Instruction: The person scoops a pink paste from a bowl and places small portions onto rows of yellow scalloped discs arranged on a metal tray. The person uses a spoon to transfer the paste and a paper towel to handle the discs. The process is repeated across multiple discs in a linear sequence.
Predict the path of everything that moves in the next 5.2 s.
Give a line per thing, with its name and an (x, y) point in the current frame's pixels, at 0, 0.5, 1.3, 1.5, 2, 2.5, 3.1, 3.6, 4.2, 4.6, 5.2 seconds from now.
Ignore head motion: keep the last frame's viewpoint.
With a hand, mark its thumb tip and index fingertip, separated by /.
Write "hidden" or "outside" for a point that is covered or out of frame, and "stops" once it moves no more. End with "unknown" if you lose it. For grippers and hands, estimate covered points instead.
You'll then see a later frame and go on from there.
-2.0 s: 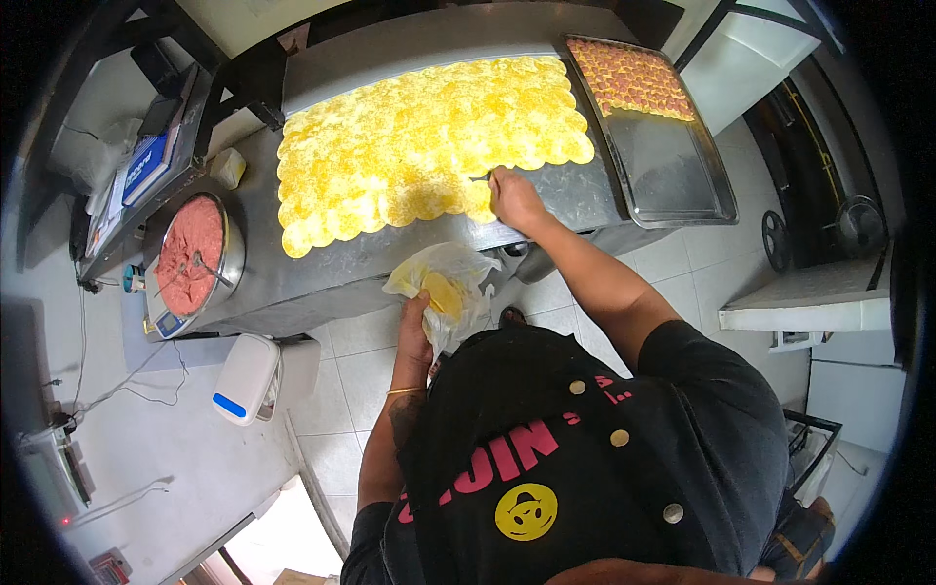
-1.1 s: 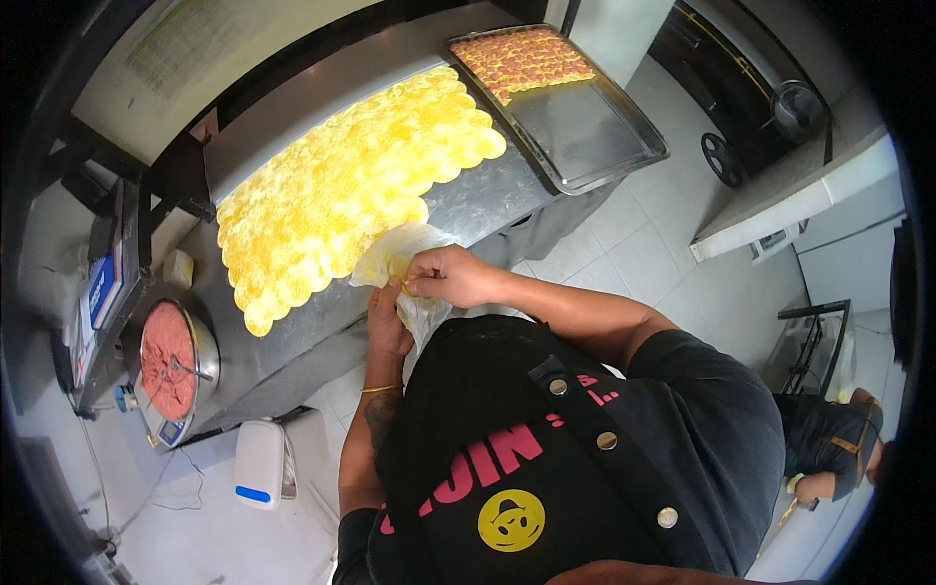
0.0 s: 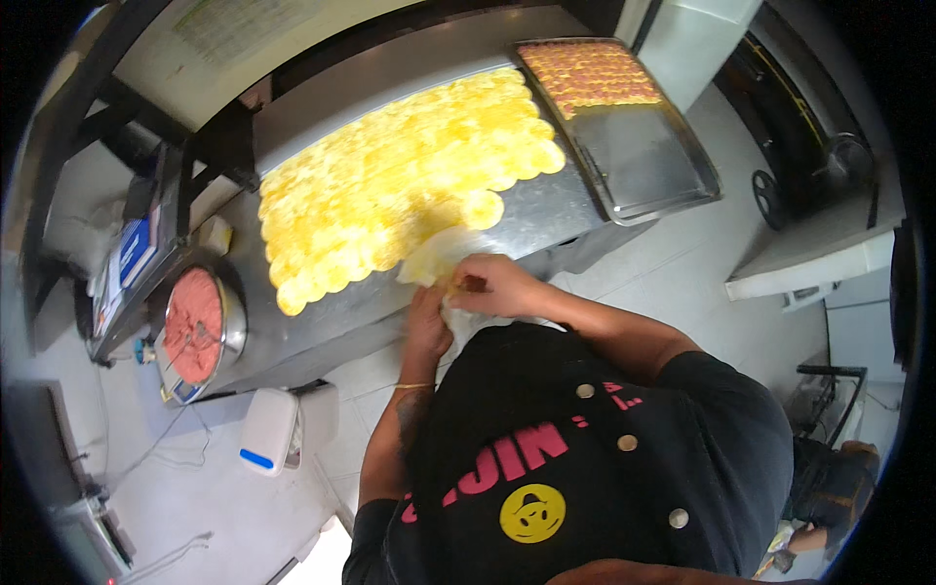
white plastic bag of yellow wrappers: (443, 266) (461, 290) (436, 317) (432, 313) (401, 326) (251, 524) (339, 392) (320, 399) (363, 317) (414, 288) (455, 293)
round yellow wrapper: hidden (457, 288) (442, 327) (443, 309) (512, 193) (516, 182) hidden hidden hidden hidden hidden
round yellow wrapper: hidden hidden hidden hidden hidden hidden hidden (317, 415) (345, 332) (400, 294) (524, 203)
left hand: (456, 295)/(452, 275) (456, 294)/(465, 283) (432, 320)/(435, 303) (424, 314)/(433, 297) (377, 338)/(392, 319) (255, 540)/(246, 520) (335, 400)/(333, 382) (328, 410)/(330, 396) (359, 336)/(357, 316) (405, 309)/(406, 285) (438, 304)/(431, 293)
right hand: (455, 299)/(461, 283) (463, 316)/(473, 308) (448, 321)/(453, 320) (453, 293)/(458, 291) (522, 192)/(523, 192) (519, 185)/(521, 177) (363, 381)/(362, 366) (330, 427)/(334, 407) (360, 351)/(367, 345) (410, 318)/(414, 316) (537, 193)/(533, 187)

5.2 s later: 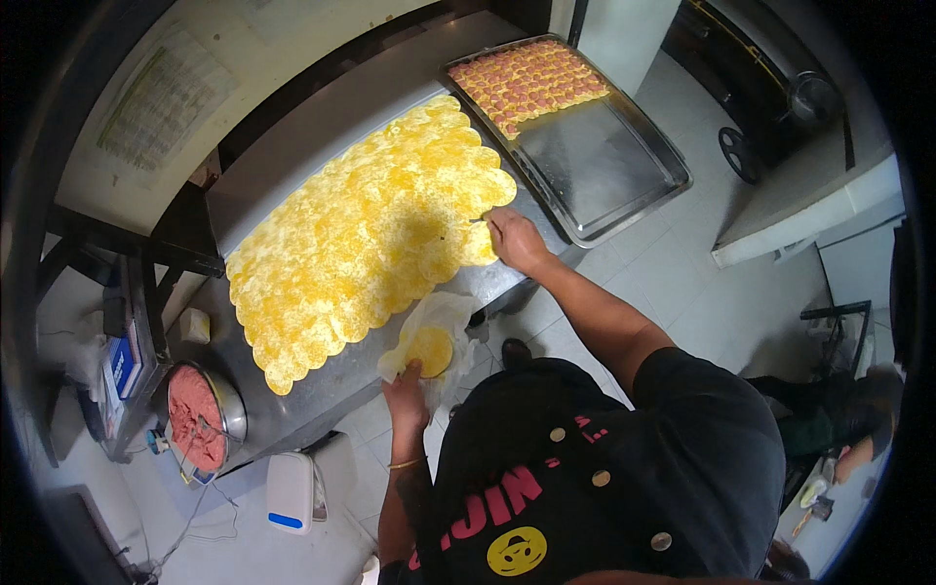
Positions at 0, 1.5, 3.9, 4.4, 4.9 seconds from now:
white plastic bag of yellow wrappers: (431, 345) (309, 478) hidden hidden hidden
left hand: (416, 361)/(408, 349) (284, 483)/(296, 472) outside unknown
right hand: (492, 226)/(487, 221) (341, 484)/(307, 472) (170, 450)/(155, 431) outside outside

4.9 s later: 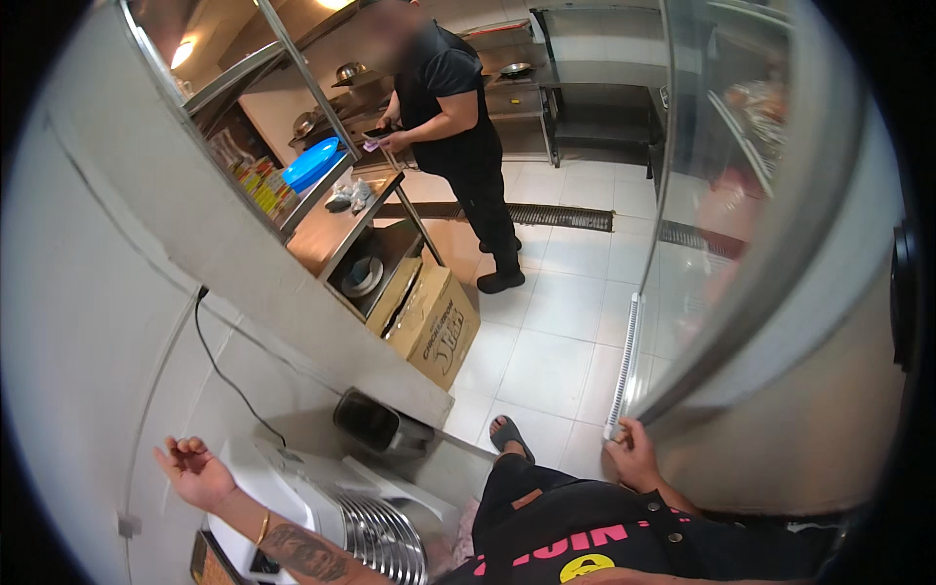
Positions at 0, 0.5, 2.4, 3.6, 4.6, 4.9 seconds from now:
left hand: (159, 452)/(159, 433) (185, 243)/(160, 237) (241, 438)/(236, 446) (411, 433)/(424, 419) (320, 571)/(317, 563) outside
right hand: (610, 446)/(620, 422) (554, 295)/(566, 271) (435, 233)/(423, 224) (412, 395)/(384, 399) (365, 564)/(332, 576) outside

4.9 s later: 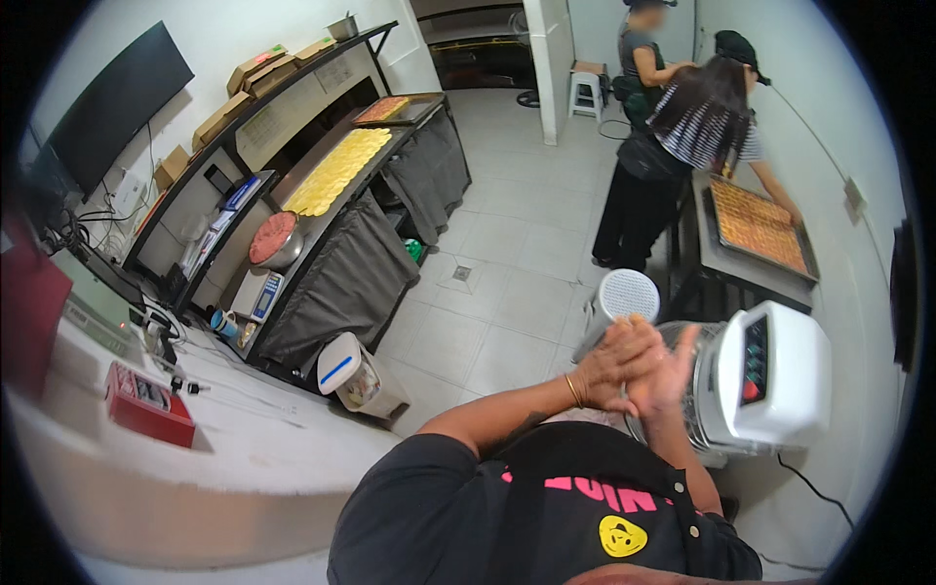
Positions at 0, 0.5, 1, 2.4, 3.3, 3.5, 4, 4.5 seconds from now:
metal spoon: hidden hidden (275, 216) (251, 220) (258, 218) stops
round metal measuring scoop: hidden hidden (266, 226) (262, 233) (259, 246) (262, 246) (263, 243) (261, 239)
left hand: (639, 404)/(659, 356) (439, 192)/(461, 197) (277, 246)/(277, 251) (272, 247)/(272, 252) (269, 259)/(274, 261) (277, 257)/(280, 258) (280, 252)/(278, 254) (270, 251)/(274, 251)
right hand: (691, 328)/(636, 311) (545, 274)/(553, 260) (360, 188)/(360, 184) (266, 231)/(260, 238) (273, 229)/(270, 236) (273, 223)/(266, 230) (280, 221)/(267, 223) (284, 222)/(271, 226)

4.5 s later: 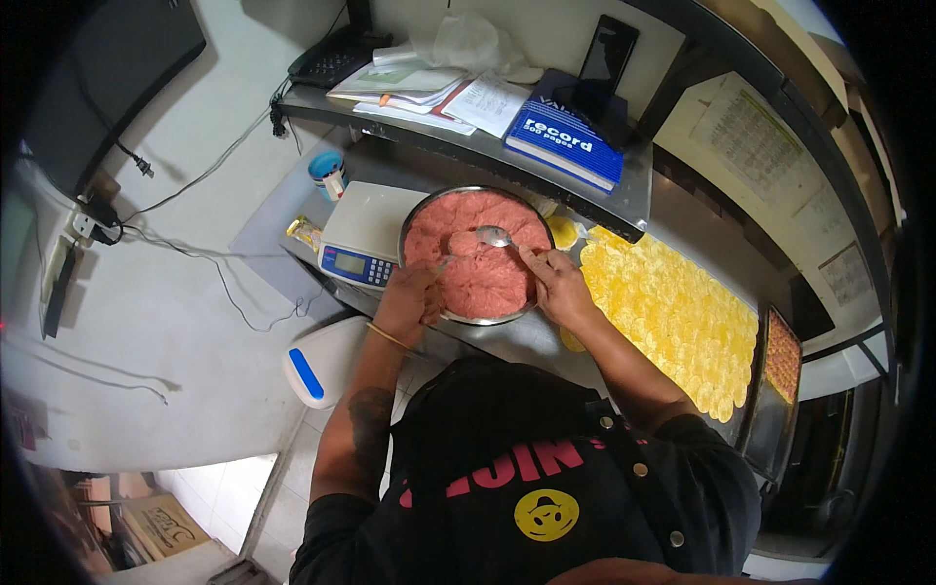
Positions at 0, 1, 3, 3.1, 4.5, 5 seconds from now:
metal spoon: (500, 240) (507, 238) (608, 267) (592, 262) (497, 227) (495, 235)
round metal measuring scoop: (453, 253) (454, 233) (472, 267) (467, 268) (455, 243) (453, 246)
left hand: (439, 273)/(440, 285) (441, 238)/(436, 242) (438, 279)/(435, 275) (438, 279)/(434, 278) (437, 262)/(440, 266) (435, 259)/(430, 267)
right hand: (538, 273)/(518, 248) (537, 284)/(522, 256) (610, 312)/(608, 296) (596, 312)/(592, 291) (525, 283)/(513, 253) (531, 284)/(517, 255)

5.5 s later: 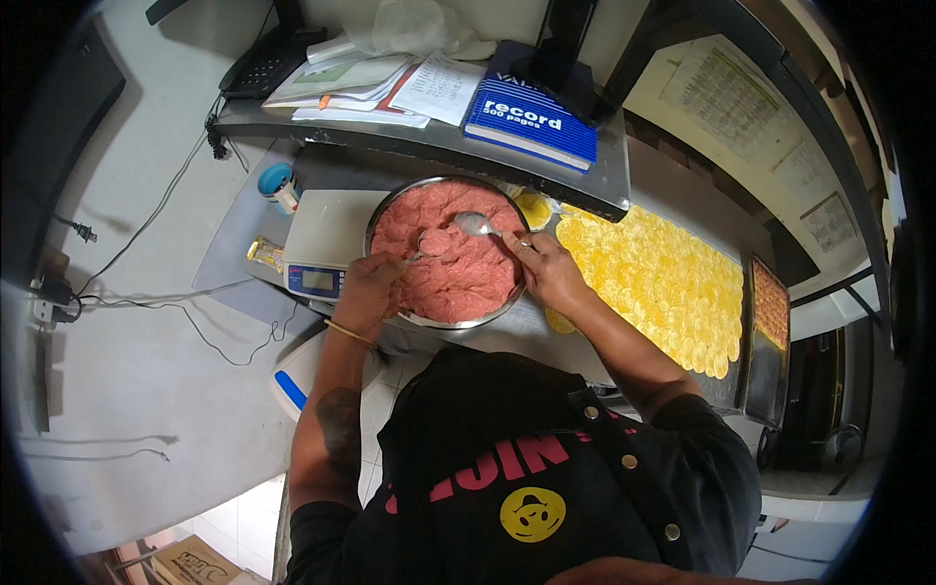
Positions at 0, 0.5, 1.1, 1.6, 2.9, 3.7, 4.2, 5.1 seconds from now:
metal spoon: (480, 227) (478, 225) (467, 248) (584, 257) (473, 202) (483, 243) (465, 236) (466, 234)
round metal measuring scoop: (426, 250) (414, 227) (436, 240) (436, 256) (433, 268) (427, 248) stops
left hand: (404, 263)/(402, 277) (408, 238)/(406, 242) (426, 257)/(421, 261) (420, 270)/(415, 270) (416, 285)/(409, 290) (404, 277)/(409, 285) (405, 270)/(410, 279) (404, 264)/(409, 266)
right hand: (520, 263)/(498, 234) (513, 267)/(494, 240) (503, 270)/(487, 250) (593, 284)/(587, 270) (501, 225)/(496, 217) (500, 259)/(488, 244) (510, 276)/(489, 246) (506, 275)/(485, 248)

